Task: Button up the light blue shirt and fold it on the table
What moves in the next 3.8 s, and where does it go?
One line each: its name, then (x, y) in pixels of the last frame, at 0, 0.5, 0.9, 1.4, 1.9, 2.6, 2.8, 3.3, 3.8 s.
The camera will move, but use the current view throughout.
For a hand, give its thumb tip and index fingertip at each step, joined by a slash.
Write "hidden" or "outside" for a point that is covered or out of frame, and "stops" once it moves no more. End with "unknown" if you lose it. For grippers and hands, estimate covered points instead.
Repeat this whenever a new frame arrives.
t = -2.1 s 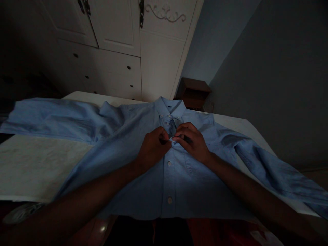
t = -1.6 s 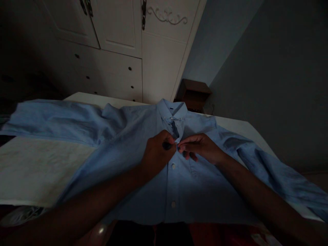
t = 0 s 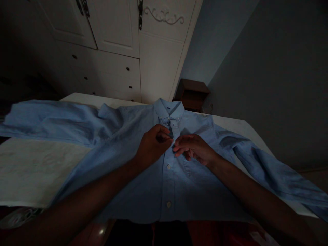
left hand: (172, 140)/(169, 134) (171, 140)/(167, 136) (171, 139)/(166, 138) (170, 139)/(165, 136) (169, 143)/(168, 138) (166, 136)/(168, 133) (163, 132)/(163, 127) (159, 132)/(152, 120) (137, 124)/(140, 122)
right hand: (175, 144)/(176, 145) (173, 144)/(174, 144) (173, 143)/(173, 144) (172, 144)/(174, 145) (172, 145)/(174, 145) (171, 143)/(176, 144) (177, 134)/(180, 142) (188, 137)/(190, 128) (198, 146)/(196, 131)

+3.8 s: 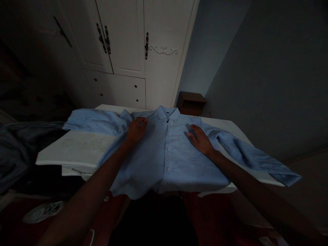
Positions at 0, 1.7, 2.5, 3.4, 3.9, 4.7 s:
light blue button-up shirt: (169, 152) (171, 165) (170, 163) (170, 156) (171, 157) (172, 158)
left hand: (147, 120)/(149, 120) (100, 201)/(99, 204) (113, 191)/(112, 189) (166, 129)/(167, 129) stops
right hand: (189, 134)/(189, 126) (239, 210)/(238, 217) (226, 188)/(223, 188) (173, 129)/(165, 124) (172, 127)/(171, 129) (171, 128)/(169, 129)

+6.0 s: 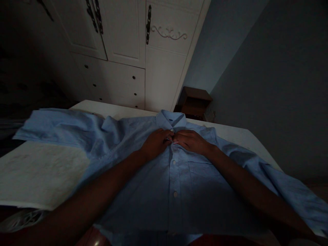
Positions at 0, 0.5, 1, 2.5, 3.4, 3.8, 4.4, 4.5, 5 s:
left hand: (171, 143)/(175, 137) (172, 140)/(174, 137) (172, 139)/(173, 137) (171, 141)/(170, 134) (171, 140)/(170, 133) (172, 138)/(171, 134) (170, 139)/(171, 140) (170, 138)/(171, 140) (166, 136)/(168, 136)

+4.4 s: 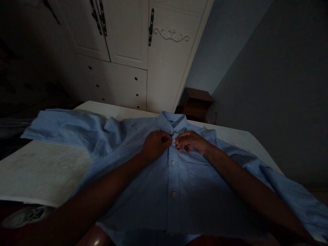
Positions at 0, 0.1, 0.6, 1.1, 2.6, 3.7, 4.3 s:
left hand: (170, 140)/(171, 141) (171, 140)/(171, 141) (167, 137)/(169, 137) (167, 137)/(162, 126) (170, 125)/(169, 122) (173, 122)/(173, 124) (172, 128)/(175, 127)
right hand: (176, 143)/(176, 143) (175, 143)/(175, 143) (171, 141)/(176, 140) (178, 147)/(179, 136) (179, 127)/(174, 124) (175, 129)/(173, 130) (176, 132)/(174, 132)

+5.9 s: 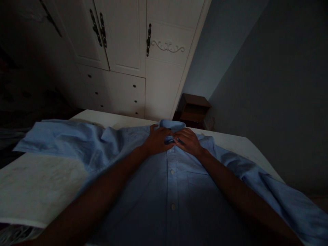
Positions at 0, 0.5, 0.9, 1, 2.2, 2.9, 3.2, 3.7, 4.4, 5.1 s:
left hand: (174, 145)/(173, 137) (171, 142)/(173, 135) (171, 141)/(172, 139) (171, 140)/(171, 139) (171, 140)/(173, 139) (170, 137)/(171, 137) (169, 136)/(170, 136) (170, 135)/(171, 135) (169, 134)/(168, 136) (168, 136)/(167, 128)

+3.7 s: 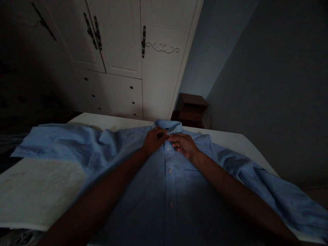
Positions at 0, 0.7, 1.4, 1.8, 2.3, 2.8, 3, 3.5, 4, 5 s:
light blue button-up shirt: (171, 187) (171, 187) (171, 187) (172, 186) (172, 186) (172, 187) (172, 187) (171, 186) (170, 181) (170, 180)
left hand: (167, 135)/(168, 135) (166, 134)/(166, 136) (165, 136)/(164, 128) (165, 136)/(166, 133) (161, 133)/(162, 134) (161, 131)/(161, 129) (161, 134)/(165, 130) (160, 130)/(161, 129) (161, 123)/(158, 121) (125, 134)/(120, 131)
right hand: (170, 136)/(170, 137) (170, 139)/(170, 138) (169, 138)/(168, 140) (171, 134)/(167, 132) (172, 135)/(167, 135) (173, 134)/(169, 132) (174, 134)/(172, 130) (175, 131)/(174, 132) (175, 125)/(175, 125) (190, 135)/(195, 135)

